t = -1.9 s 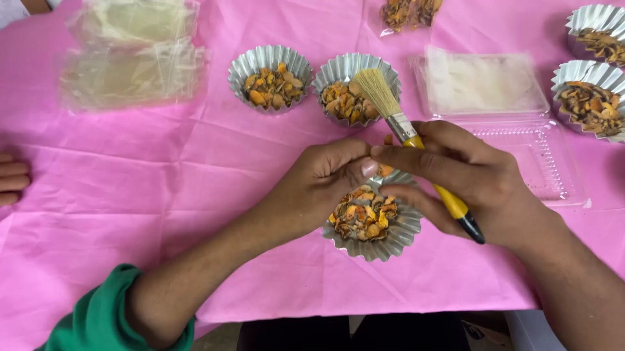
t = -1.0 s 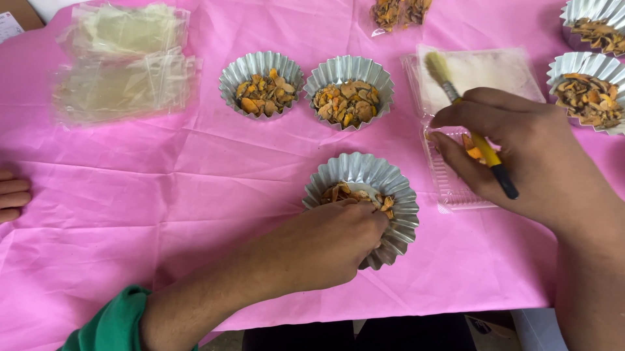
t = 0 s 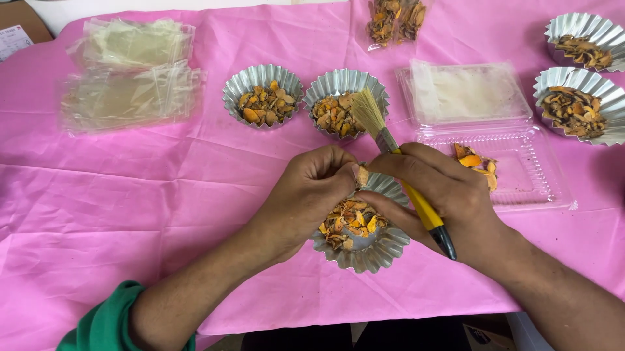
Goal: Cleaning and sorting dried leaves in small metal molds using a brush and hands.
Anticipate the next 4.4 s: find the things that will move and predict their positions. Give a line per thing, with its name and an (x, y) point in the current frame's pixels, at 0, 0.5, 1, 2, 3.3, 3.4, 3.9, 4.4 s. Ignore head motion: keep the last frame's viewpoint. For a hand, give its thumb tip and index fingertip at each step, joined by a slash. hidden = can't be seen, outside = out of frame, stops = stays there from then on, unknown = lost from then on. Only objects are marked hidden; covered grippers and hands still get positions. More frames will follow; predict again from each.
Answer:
yellow-handled paintbrush: (403, 172) (426, 172) (418, 165) (405, 178) (459, 206) (472, 215) (452, 170) (400, 176)
tan dried slice: (362, 175) (375, 174) (372, 177) (371, 167) (352, 152) (353, 151) (363, 167) (366, 169)
left hand: (358, 172)/(352, 183) (368, 175)/(373, 185) (366, 181)/(359, 192) (369, 177)/(386, 163) (349, 160)/(364, 142) (346, 157)/(361, 143) (360, 171)/(374, 170) (367, 182)/(368, 188)
right hand: (359, 201)/(369, 166) (385, 177)/(384, 174) (378, 195)/(381, 158) (369, 179)/(382, 171) (421, 202)/(410, 182) (428, 209)/(414, 191) (429, 170)/(400, 152) (370, 203)/(369, 170)

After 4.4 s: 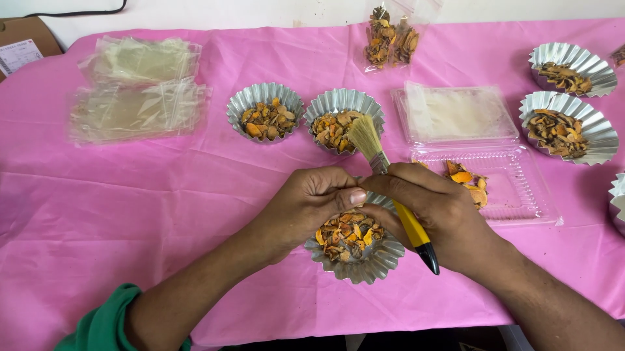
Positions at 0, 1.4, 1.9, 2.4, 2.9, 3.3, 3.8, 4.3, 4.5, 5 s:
yellow-handled paintbrush: (394, 190) (454, 206) (404, 185) (546, 118) (438, 171) (405, 186) (415, 188) (405, 188) (482, 185) (461, 225)
tan dried slice: (362, 183) (348, 170) (370, 189) (491, 125) hidden hidden hidden hidden hidden hidden
knobbly yellow-orange dried slice: hidden hidden hidden hidden hidden (369, 192) (373, 196) (368, 193) (359, 179) (360, 178)
left hand: (364, 195)/(364, 201) (340, 173)/(360, 163) (363, 195)/(384, 184) (377, 237)/(365, 236) (346, 246)/(365, 240) (363, 191)/(357, 204) (366, 192)/(374, 202) (360, 190)/(355, 207) (351, 180)/(367, 182) (352, 182)/(366, 187)
right hand: (366, 215)/(365, 184) (429, 200)/(429, 172) (376, 204)/(363, 174) (506, 116)/(501, 117) (413, 178)/(404, 169) (366, 216)/(373, 179) (379, 200)/(378, 182) (370, 207)/(371, 176) (464, 173)/(476, 145) (430, 219)/(413, 207)

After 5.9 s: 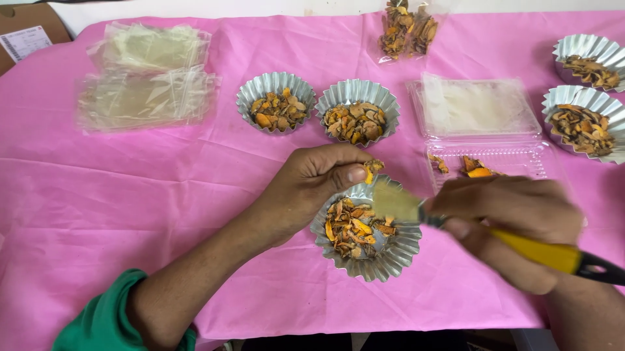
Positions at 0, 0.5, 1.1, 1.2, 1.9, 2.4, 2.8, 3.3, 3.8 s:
yellow-handled paintbrush: (483, 234) (471, 226) (478, 221) (487, 241) (506, 188) (433, 182) (437, 181) (518, 190) (492, 224)
knobbly yellow-orange dried slice: (371, 170) (370, 166) (369, 170) (369, 171) (373, 169) (389, 176) (388, 178) (374, 179) (371, 174)
left hand: (366, 171)/(380, 174) (365, 170)/(380, 173) (362, 167)/(369, 178) (362, 165)/(382, 173) (364, 169)/(381, 165) (373, 181)/(372, 194) (373, 187)/(390, 174) (364, 185)/(364, 196) (363, 179)/(368, 188)
right hand: (449, 222)/(431, 214) (436, 214)/(421, 201) (449, 215)/(437, 204) (444, 220)/(425, 217) (491, 189)/(468, 169) (392, 190)/(389, 173) (398, 185)/(389, 175) (508, 197)/(494, 153) (466, 215)/(438, 201)

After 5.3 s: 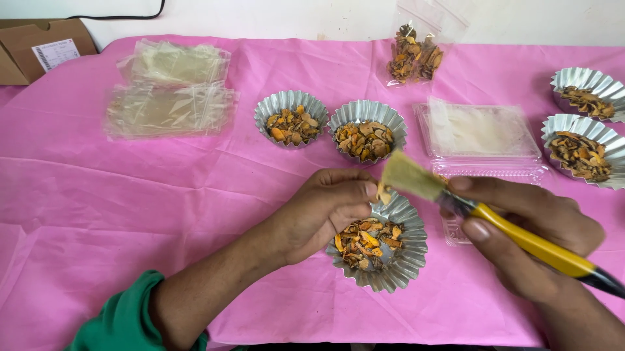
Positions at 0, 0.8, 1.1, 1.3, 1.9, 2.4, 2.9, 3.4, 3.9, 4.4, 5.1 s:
yellow-handled paintbrush: (493, 219) (466, 235) (447, 197) (434, 201) (535, 154) (450, 205) (546, 188) (428, 209) (412, 220) (420, 205) (466, 223)
knobbly yellow-orange dried slice: (384, 193) (375, 183) (384, 195) (388, 207) (482, 157) hidden hidden hidden hidden hidden hidden
narrow orange dried slice: hidden hidden hidden hidden hidden hidden hidden (371, 222) (372, 222) (375, 212) (381, 194)
left hand: (374, 191)/(378, 187) (368, 191)/(357, 197) (375, 201)/(371, 209) (381, 205)/(366, 215) (375, 234)/(361, 243) (372, 235)/(358, 242) (373, 237)/(358, 243) (369, 225)/(359, 230) (369, 226)/(364, 227) (395, 209)/(382, 223) (378, 191)/(392, 198)
right hand: (470, 218)/(468, 183) (436, 226)/(419, 213) (417, 202)/(402, 178) (403, 211)/(394, 193) (492, 156)/(497, 156) (422, 231)/(412, 226) (539, 211)/(514, 185) (416, 257)/(408, 251) (392, 249)/(386, 244) (393, 221)/(394, 208) (446, 213)/(424, 189)

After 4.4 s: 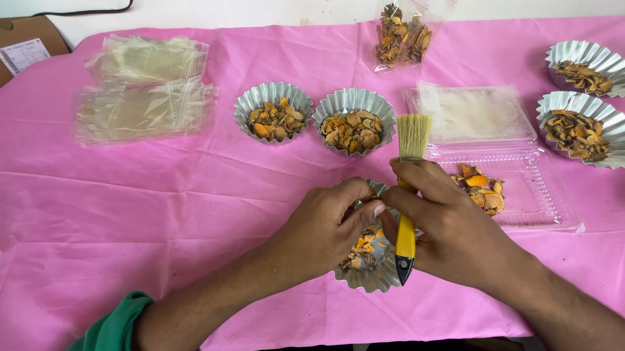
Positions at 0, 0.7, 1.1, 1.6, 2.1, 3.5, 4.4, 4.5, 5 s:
yellow-handled paintbrush: (408, 198) (456, 218) (486, 237) (473, 255) (541, 323) (419, 197) (422, 201) (420, 202) (413, 207)
narrow orange dried slice: (363, 207) (366, 189) (363, 178) (362, 178) (365, 178) (370, 189) hidden hidden hidden
left hand: (382, 204)/(370, 219) (363, 186)/(379, 192) (357, 176)/(376, 183) (354, 174)/(374, 173) (358, 175)/(377, 177) (365, 193)/(390, 194) (321, 225)/(346, 219) (317, 229)/(339, 227) (329, 226)/(339, 229)
right hand: (381, 216)/(381, 202) (434, 209)/(411, 183) (484, 210)/(431, 209) (448, 228)/(422, 238) (562, 240)/(531, 207) (373, 214)/(385, 154) (400, 188)/(381, 185) (397, 188)/(378, 187) (394, 196)/(373, 193)

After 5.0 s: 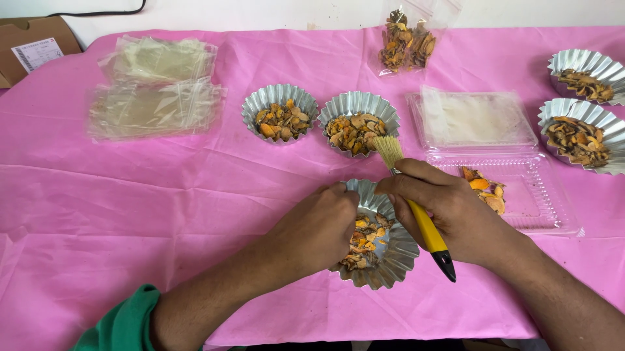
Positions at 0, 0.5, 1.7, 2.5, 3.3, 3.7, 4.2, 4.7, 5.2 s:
yellow-handled paintbrush: (415, 207) (420, 206) (494, 222) (428, 206) (422, 210) (471, 255) (487, 233) (473, 225) (423, 205)
oblong orange dried slice: hidden (379, 196) (368, 179) (379, 184) (380, 194) (372, 180) (371, 175) (378, 188) (384, 202)
left hand: (332, 225)/(342, 228) (378, 192)/(386, 196) (361, 179)/(373, 181) (374, 186)/(377, 191) (371, 191)/(395, 193) (368, 181)/(382, 180) (365, 179)/(388, 173) (378, 196)/(380, 212) (379, 194)/(385, 213)
right hand: (397, 196)/(376, 192) (375, 210)/(387, 179) (468, 197)/(464, 180) (386, 213)/(388, 177) (378, 213)/(384, 180) (420, 237)/(419, 237) (443, 219)/(443, 196) (425, 203)/(420, 208) (368, 239)/(376, 181)

